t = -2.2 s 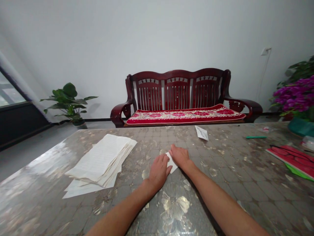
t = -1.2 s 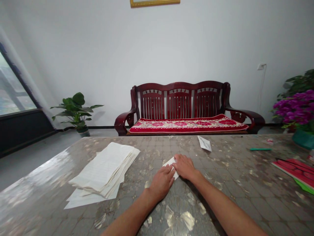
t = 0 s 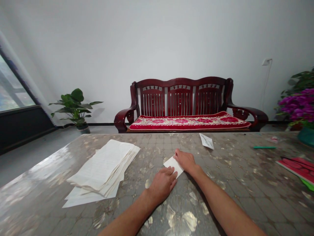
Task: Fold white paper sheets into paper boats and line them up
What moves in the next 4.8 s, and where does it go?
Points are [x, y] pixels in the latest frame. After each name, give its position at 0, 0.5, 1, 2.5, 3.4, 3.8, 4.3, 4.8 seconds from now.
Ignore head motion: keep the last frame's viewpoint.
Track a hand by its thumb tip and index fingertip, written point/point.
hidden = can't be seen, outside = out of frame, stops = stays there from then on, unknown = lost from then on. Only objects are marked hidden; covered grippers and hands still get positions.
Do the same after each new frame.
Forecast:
left hand: [176, 180]/[178, 176] [175, 179]/[178, 178] [172, 174]/[176, 175] [164, 163]/[163, 160] [169, 165]/[172, 167] [164, 166]/[165, 162] [167, 166]/[170, 167] [166, 164]/[166, 166]
right hand: [175, 156]/[176, 155] [178, 153]/[178, 155] [184, 158]/[183, 161] [179, 166]/[176, 164] [177, 172]/[175, 163] [183, 167]/[176, 161] [183, 166]/[176, 163] [181, 165]/[179, 166]

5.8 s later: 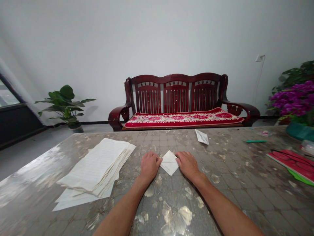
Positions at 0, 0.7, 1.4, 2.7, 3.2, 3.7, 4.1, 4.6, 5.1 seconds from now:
left hand: [160, 159]/[158, 162] [160, 159]/[158, 161] [159, 159]/[160, 159] [172, 170]/[173, 156] [173, 169]/[172, 156] [173, 170]/[172, 156] [171, 168]/[168, 156] stops
right hand: [178, 159]/[176, 157] [177, 159]/[176, 156] [178, 158]/[175, 155] [177, 158]/[176, 155] [172, 159]/[176, 150] [179, 158]/[177, 150] [180, 157]/[179, 155] [178, 160]/[180, 160] [177, 160]/[179, 160]

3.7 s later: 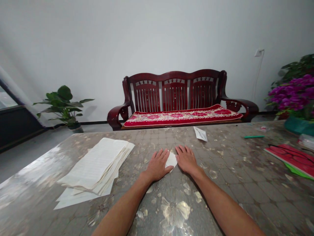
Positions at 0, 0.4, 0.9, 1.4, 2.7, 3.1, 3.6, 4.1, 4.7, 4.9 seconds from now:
folded white paper: [170, 160] [170, 160] [170, 160] [170, 160] [165, 155] [169, 160] [169, 160] [171, 158] [170, 155] [171, 155]
left hand: [172, 166]/[171, 153] [170, 165]/[167, 153] [169, 165]/[166, 153] [169, 165]/[166, 153] [157, 156]/[160, 154] [161, 161]/[165, 159] [161, 161]/[164, 161] [166, 163]/[165, 164] [163, 158]/[162, 161] [163, 157]/[161, 161]
right hand: [177, 155]/[176, 147] [179, 154]/[178, 152] [176, 157]/[178, 157] [176, 157]/[178, 157] [176, 156]/[171, 148] [175, 159]/[171, 160] [176, 160]/[172, 159] [180, 160]/[175, 157] [178, 155]/[178, 159] [178, 155]/[179, 158]

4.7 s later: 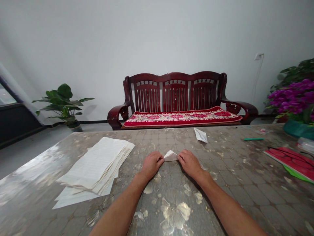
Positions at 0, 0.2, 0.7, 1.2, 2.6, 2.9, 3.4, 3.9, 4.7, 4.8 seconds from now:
left hand: [163, 159]/[162, 162] [163, 158]/[161, 161] [163, 157]/[161, 160] [162, 158]/[162, 154] [176, 162]/[173, 150] [175, 160]/[172, 150] [170, 162]/[167, 152] [169, 162]/[169, 157] [172, 159]/[174, 155] [172, 159]/[174, 155]
right hand: [178, 156]/[178, 160] [178, 156]/[179, 159] [179, 156]/[179, 156] [179, 156]/[177, 155] [177, 160]/[175, 157] [180, 160]/[178, 159] [180, 160]/[176, 159] [177, 160]/[174, 155] [172, 154]/[170, 149] [172, 153]/[170, 150]

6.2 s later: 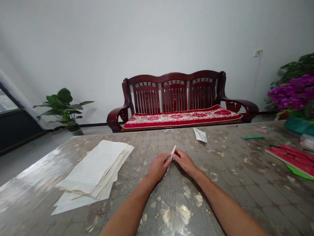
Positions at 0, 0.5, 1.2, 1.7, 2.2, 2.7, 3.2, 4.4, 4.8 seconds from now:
left hand: [171, 159]/[173, 156] [170, 159]/[171, 157] [172, 163]/[166, 146] [169, 159]/[168, 154] [170, 154]/[168, 157] [166, 152]/[164, 152] [171, 157]/[168, 150] [165, 164]/[168, 159] [166, 167]/[170, 166]
right hand: [172, 154]/[170, 150] [172, 153]/[170, 151] [176, 155]/[170, 153] [177, 154]/[173, 147] [177, 153]/[174, 146] [173, 157]/[171, 153] [174, 155]/[174, 152] [175, 161]/[174, 163] [180, 163]/[175, 164]

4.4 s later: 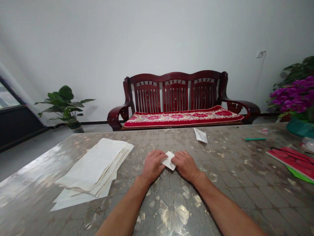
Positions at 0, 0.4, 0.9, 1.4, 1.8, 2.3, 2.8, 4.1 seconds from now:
left hand: [164, 163]/[168, 159] [166, 167]/[170, 166] [166, 171]/[170, 169] [167, 173]/[169, 171] [167, 173]/[168, 171] [170, 178]/[174, 171] [169, 175]/[172, 169] [163, 160]/[162, 165]
right hand: [174, 161]/[174, 163] [179, 163]/[174, 164] [180, 166]/[173, 164] [177, 169]/[172, 167] [177, 169]/[172, 167] [179, 167]/[172, 164] [182, 170]/[171, 164] [173, 160]/[173, 164]

